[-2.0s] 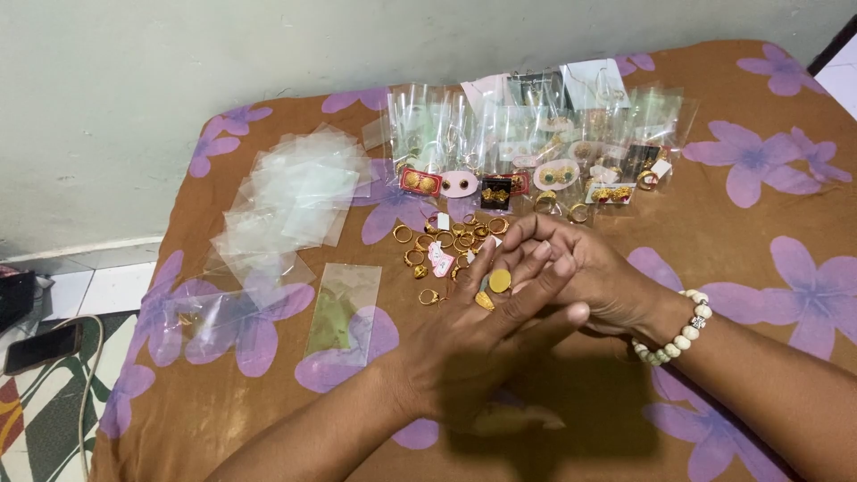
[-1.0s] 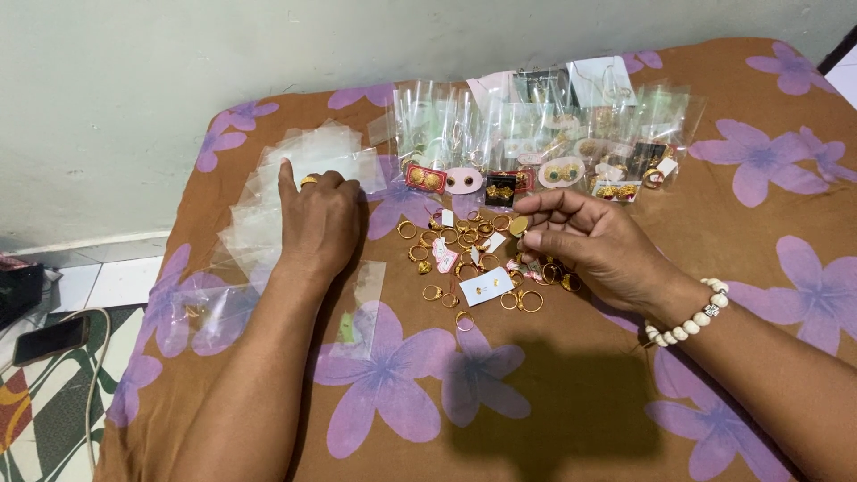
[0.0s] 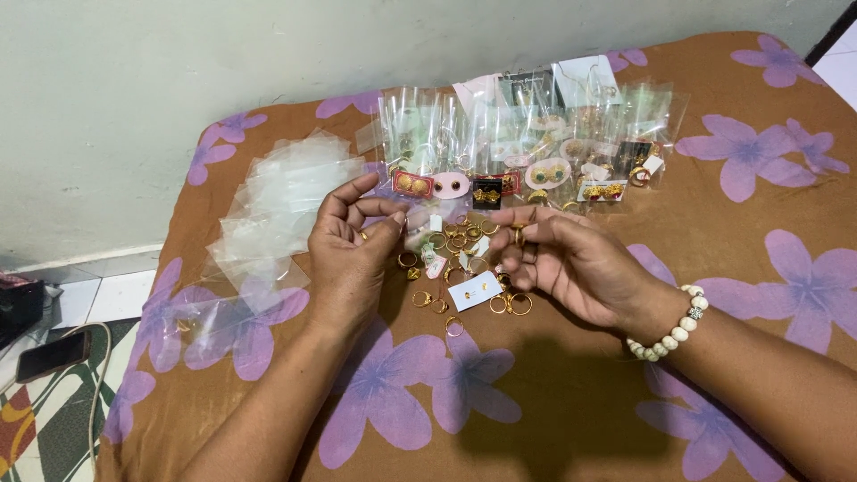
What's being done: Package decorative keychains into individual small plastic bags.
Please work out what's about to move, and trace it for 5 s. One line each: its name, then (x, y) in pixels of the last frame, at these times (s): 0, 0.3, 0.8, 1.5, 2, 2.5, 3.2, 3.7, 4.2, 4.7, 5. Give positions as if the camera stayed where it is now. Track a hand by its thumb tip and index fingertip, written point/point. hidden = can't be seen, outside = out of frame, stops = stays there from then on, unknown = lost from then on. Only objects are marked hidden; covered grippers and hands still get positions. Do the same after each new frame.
gold ring with round face: (518, 237) (519, 251) (520, 273) (524, 259) (527, 249) hidden hidden (522, 248) (529, 241) (528, 247) (527, 251)
small clear plastic bag: (426, 230) (452, 237) (459, 296) (455, 293) (458, 256) (429, 240) (460, 284) (460, 283) (468, 285) (494, 275) (496, 274)
left hand: (399, 218)/(372, 182) (427, 235)/(401, 190) (475, 293)/(479, 288) (478, 287)/(473, 277) (459, 261)/(460, 257) (467, 279)/(480, 268) (470, 301)/(477, 292) (462, 275)/(466, 256) (477, 276)/(473, 264) stops
right hand: (527, 234)/(494, 221) (503, 242)/(491, 241) (495, 293)/(489, 292) (522, 238)/(502, 224) (531, 246)/(514, 239) (501, 292)/(483, 297) (517, 298)/(516, 297) (535, 256)/(527, 249) (542, 236)/(543, 233) (543, 249)/(568, 259) (544, 245)/(568, 261)

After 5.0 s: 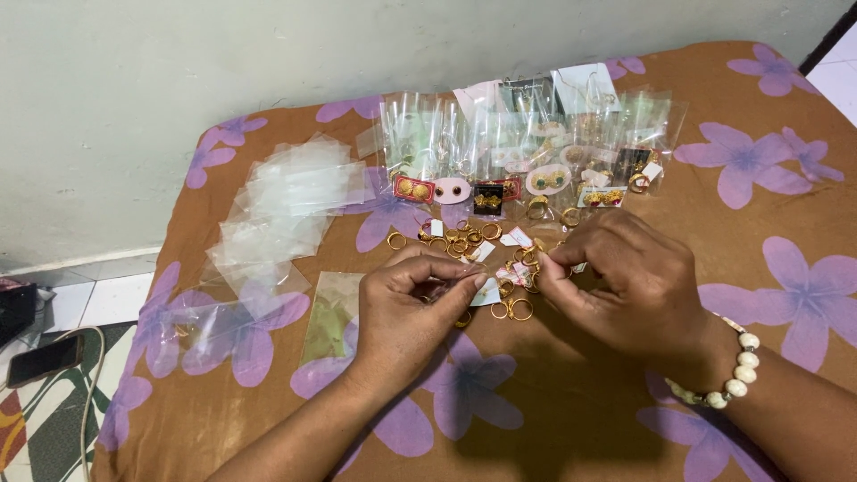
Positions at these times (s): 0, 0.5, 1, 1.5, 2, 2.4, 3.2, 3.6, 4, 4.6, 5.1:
gold ring with round face: (526, 256) (525, 263) (519, 273) (507, 274) (501, 278) (505, 285) (506, 287) (492, 284) (484, 280) (473, 282) (465, 267)
left hand: (480, 276)/(473, 274) (485, 277)/(483, 270) (487, 281)/(485, 277) (491, 289)/(492, 270) (490, 293)/(493, 260) (490, 289)/(494, 258) (501, 318)/(509, 283) (500, 319)/(496, 271) (491, 303)/(483, 254) (494, 304)/(493, 260) (497, 307)/(499, 286)
right hand: (543, 250)/(567, 265) (523, 281)/(543, 285) (526, 305)/(533, 295) (519, 271)/(522, 262) (510, 300)/(497, 271) (520, 288)/(501, 263) (522, 281)/(520, 273) (530, 264)/(525, 256) (527, 284)/(532, 279) (524, 303)/(483, 294) (523, 293)/(511, 290)

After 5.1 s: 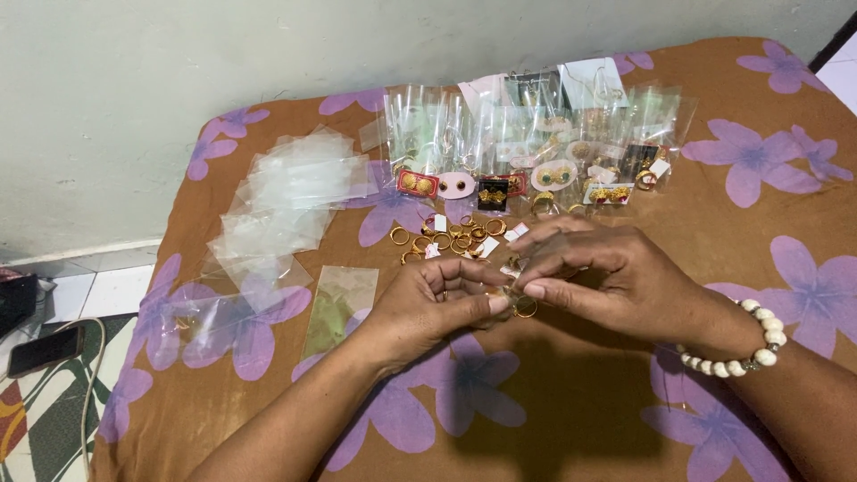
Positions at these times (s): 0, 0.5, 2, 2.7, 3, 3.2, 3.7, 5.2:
gold ring with round face: (471, 263) (464, 250) (459, 190) (447, 192) stops
small clear plastic bag: (501, 283) (484, 258) (466, 181) (450, 168) stops
red white-backed card with gold earrings: hidden (479, 296) (479, 296) (479, 296) (479, 296) (479, 296) (479, 296) (475, 254)
left hand: (502, 304)/(505, 283) (474, 264)/(470, 248) (502, 321)/(481, 246) (434, 257)/(432, 235) (421, 257)/(434, 229) (422, 259)/(434, 225) (453, 284)/(471, 263) (460, 272)/(462, 247)
right hand: (531, 290)/(518, 287) (516, 273)/(511, 244) (485, 189)/(480, 182) (482, 164)/(478, 124) (484, 161)/(475, 146) (500, 228)/(478, 225) (499, 263)/(474, 258) (498, 267)/(492, 256)

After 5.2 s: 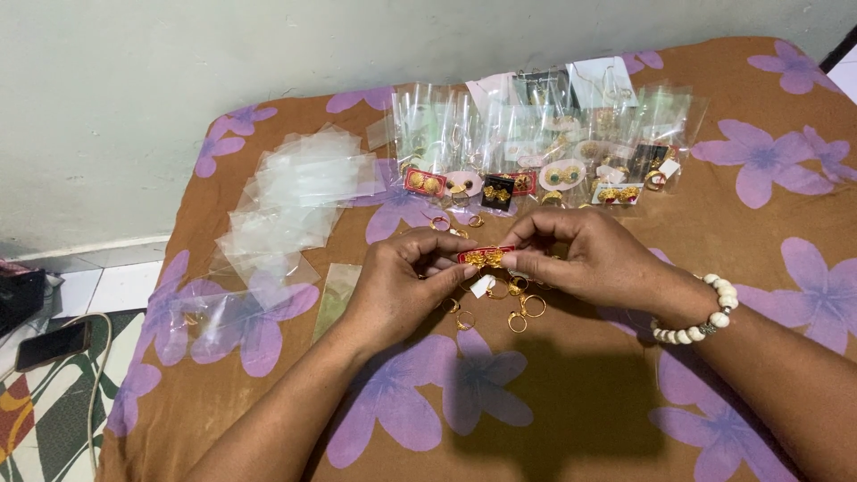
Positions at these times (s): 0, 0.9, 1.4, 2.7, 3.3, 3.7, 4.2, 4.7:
red white-backed card with gold earrings: (486, 256) (483, 252) (482, 247) (486, 252) (496, 258) (506, 262) stops
clear plastic bag: hidden hidden hidden hidden (370, 160) (479, 230) (477, 234) (492, 236)
greenish clear plastic bag: (337, 297) (337, 297) (337, 297) (378, 320) (325, 340) stops
left hand: (470, 274)/(472, 249) (473, 266)/(465, 246) (337, 206)/(276, 167) (379, 377)/(378, 338) (376, 159)/(379, 139) (454, 249)/(454, 186) (457, 208)/(457, 197) (480, 228)/(475, 221)
right hand: (510, 269)/(503, 259) (497, 256)/(489, 238) (499, 255)/(489, 237) (495, 257)/(481, 248) (505, 257)/(499, 239) (520, 237)/(501, 200) (504, 257)/(499, 213) (514, 242)/(516, 191)

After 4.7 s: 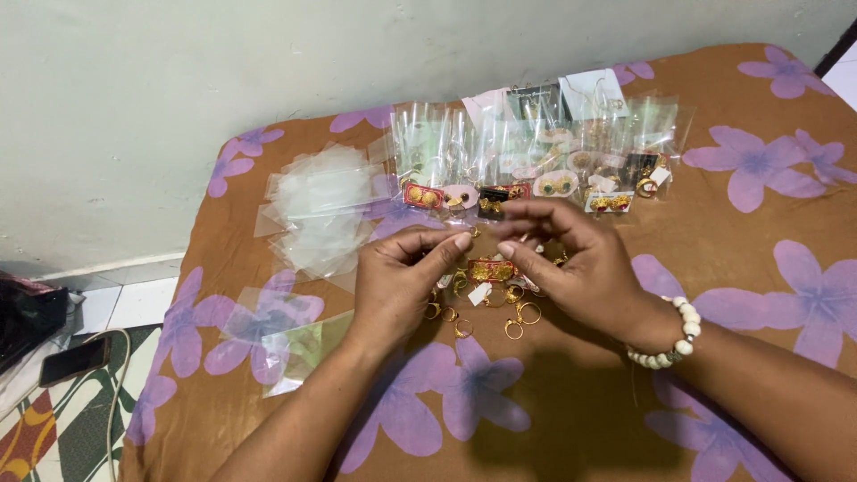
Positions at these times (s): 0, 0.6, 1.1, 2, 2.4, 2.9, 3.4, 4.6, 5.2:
red white-backed card with gold earrings: (491, 270) (491, 270) (491, 270) (491, 270) (491, 270) (491, 270) hidden (494, 261) (512, 217)
clear plastic bag: (482, 248) (472, 252) (477, 255) (484, 252) (485, 253) (478, 260) (475, 262) (435, 234) (469, 240)
left hand: (470, 240)/(466, 234) (478, 258)/(472, 249) (471, 257)/(468, 261) (457, 262)/(465, 241) (458, 258)/(467, 226) (485, 290)/(476, 222) (475, 263)/(486, 234) (405, 206)/(448, 215) (438, 236)/(471, 250)
right hand: (503, 253)/(503, 204) (504, 261)/(490, 243) (505, 270)/(484, 255) (492, 261)/(498, 252) (507, 271)/(508, 275) (497, 283)/(473, 275) (498, 281)/(470, 252) (504, 268)/(498, 255) (539, 226)/(533, 199)

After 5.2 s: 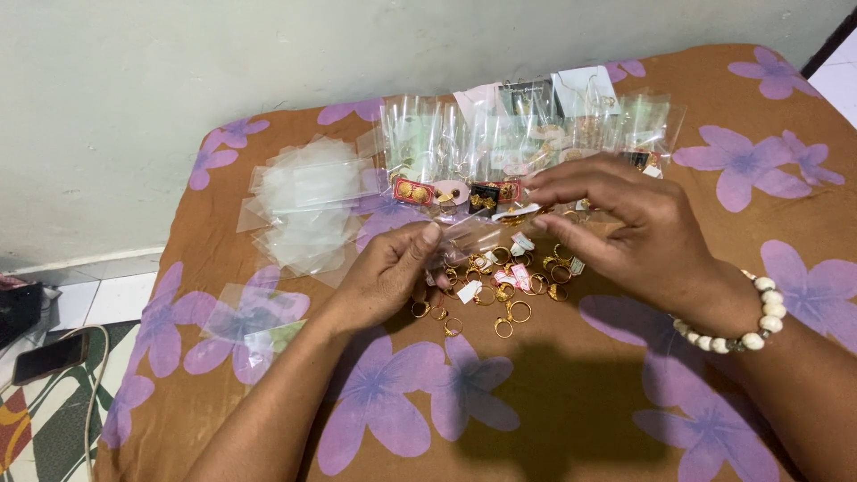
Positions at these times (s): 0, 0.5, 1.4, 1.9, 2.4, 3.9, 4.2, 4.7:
red white-backed card with gold earrings: (516, 213) (514, 227) (513, 239) (507, 233) (509, 238) stops
clear plastic bag: (466, 237) (469, 243) (466, 255) (464, 253) (468, 251) (470, 255) (474, 267) (474, 267)
left hand: (435, 232)/(467, 247) (444, 235)/(463, 266) (483, 289)/(482, 258) (467, 281)/(480, 256) (473, 269)/(482, 249) (473, 272)/(481, 272) (479, 268)/(490, 271) (475, 268)/(492, 251)
right hand: (539, 223)/(534, 195) (531, 239)/(530, 208) (522, 248)/(527, 217) (523, 244)/(528, 217) (520, 245)/(528, 219) (522, 257)/(516, 228) (525, 255)/(518, 234) (523, 249)/(502, 236)

